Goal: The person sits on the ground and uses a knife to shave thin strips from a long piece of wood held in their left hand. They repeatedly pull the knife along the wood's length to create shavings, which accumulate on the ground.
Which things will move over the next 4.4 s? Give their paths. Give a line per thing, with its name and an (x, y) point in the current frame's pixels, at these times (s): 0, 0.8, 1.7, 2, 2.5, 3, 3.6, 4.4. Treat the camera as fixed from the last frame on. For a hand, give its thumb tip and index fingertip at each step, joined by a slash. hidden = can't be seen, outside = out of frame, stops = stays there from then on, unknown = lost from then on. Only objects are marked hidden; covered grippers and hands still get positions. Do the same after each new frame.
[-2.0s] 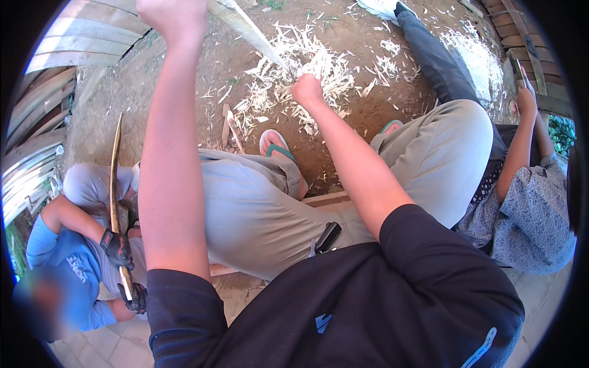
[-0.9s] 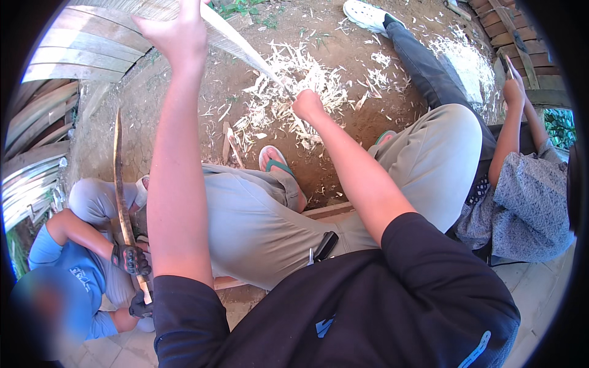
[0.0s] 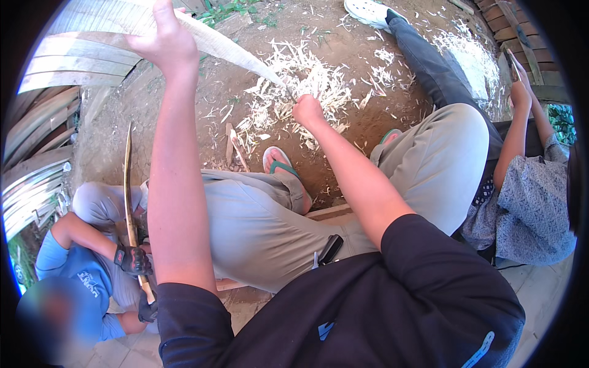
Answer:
long pale tapered piece of wood: (206, 39) (218, 43) (215, 46) (212, 43) (210, 49) (202, 47) (213, 38) (203, 21)
carving knife: (292, 95) (291, 95) (291, 89) (283, 93) (268, 87) (295, 100) (333, 59) (287, 67)
left hand: outside/(143, 6) outside/(113, 12) outside/(118, 18) (156, 1)/(121, 19) (160, 3)/(134, 22) (168, 9)/(144, 29) outside outside
right hand: (298, 106)/(299, 105) (286, 109)/(289, 108) (291, 105)/(293, 104) (280, 112)/(285, 111) (258, 105)/(271, 97) (297, 117)/(304, 111) (344, 56)/(343, 49) (307, 71)/(303, 71)

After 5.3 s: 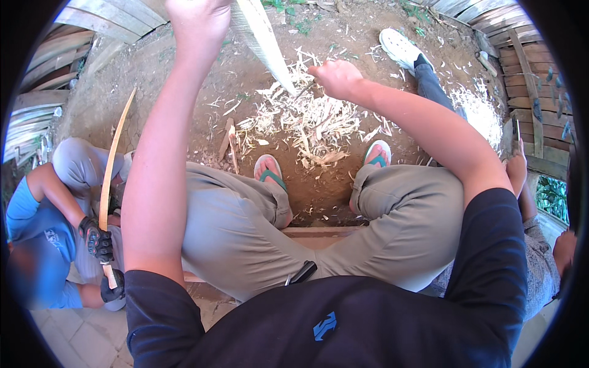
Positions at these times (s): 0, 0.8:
long pale tapered piece of wood: (252, 24) (292, 31)
carving knife: (306, 87) (315, 78)

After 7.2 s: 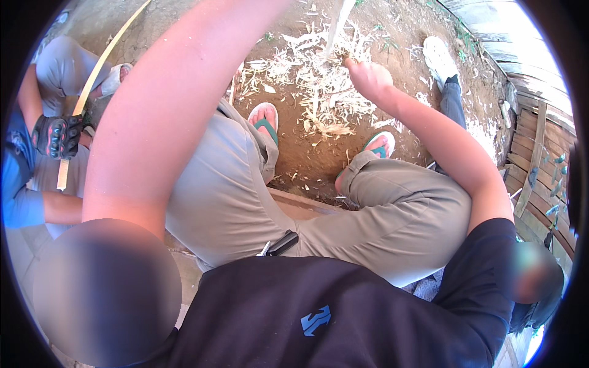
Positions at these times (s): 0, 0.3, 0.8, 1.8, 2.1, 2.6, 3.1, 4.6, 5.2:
long pale tapered piece of wood: hidden hidden (339, 4) outside outside outside (319, 2) outside outside
carving knife: (341, 62) (349, 58) (355, 57) (339, 58) (346, 52) (335, 60) (347, 58) (347, 49) (345, 52)
right hand: (356, 70)/(353, 65) (362, 64)/(359, 59) (366, 61)/(367, 58) (366, 70)/(360, 61) (354, 52)/(358, 51) (347, 60)/(351, 59) (361, 58)/(364, 54) (360, 53)/(359, 48) (360, 54)/(358, 51)

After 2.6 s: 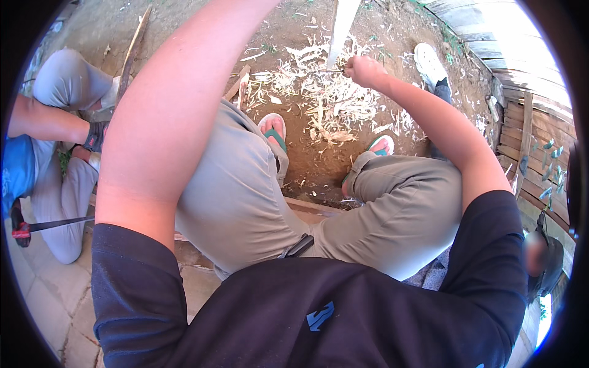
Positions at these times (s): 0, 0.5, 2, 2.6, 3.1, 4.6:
long pale tapered piece of wood: (345, 17) (337, 21) (342, 11) (338, 10) outside outside
carving knife: (337, 71) (349, 69) (348, 61) (347, 63) (342, 73) (340, 66)
right hand: (349, 71)/(352, 69) (362, 68)/(363, 65) (361, 64)/(359, 59) (361, 65)/(358, 62) (364, 73)/(360, 69) (357, 65)/(354, 60)

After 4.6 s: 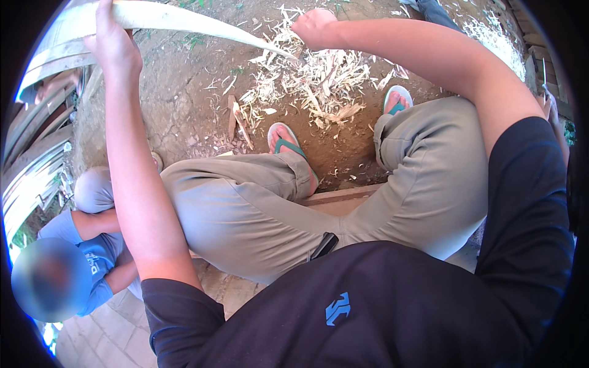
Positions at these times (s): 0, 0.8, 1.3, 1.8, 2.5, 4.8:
long pale tapered piece of wood: (166, 17) (163, 19) (170, 19) (178, 17) (217, 29) hidden
left hand: outside (111, 1)/(88, 14) (105, 5)/(70, 32) outside/(74, 18) unknown
right hand: (312, 36)/(307, 33) (311, 47)/(311, 47) (309, 50)/(311, 50) (314, 51)/(310, 49) (322, 53)/(314, 48) (313, 44)/(307, 44)

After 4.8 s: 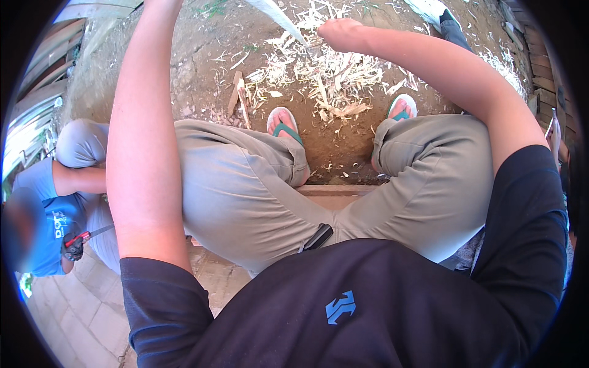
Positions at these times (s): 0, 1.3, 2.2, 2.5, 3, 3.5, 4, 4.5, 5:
long pale tapered piece of wood: hidden outside (272, 2) (274, 1) outside outside hidden outside hidden
carving knife: (315, 40) (322, 38) (318, 42) (324, 42) (343, 30) (357, 22) (354, 12) (369, 16) (350, 7)
right hand: (336, 38)/(330, 37) (340, 34)/(335, 31) (344, 38)/(333, 34) (346, 38)/(340, 35) (354, 27)/(354, 26) (374, 21)/(373, 13) (367, 11)/(364, 8) (382, 13)/(381, 13) outside

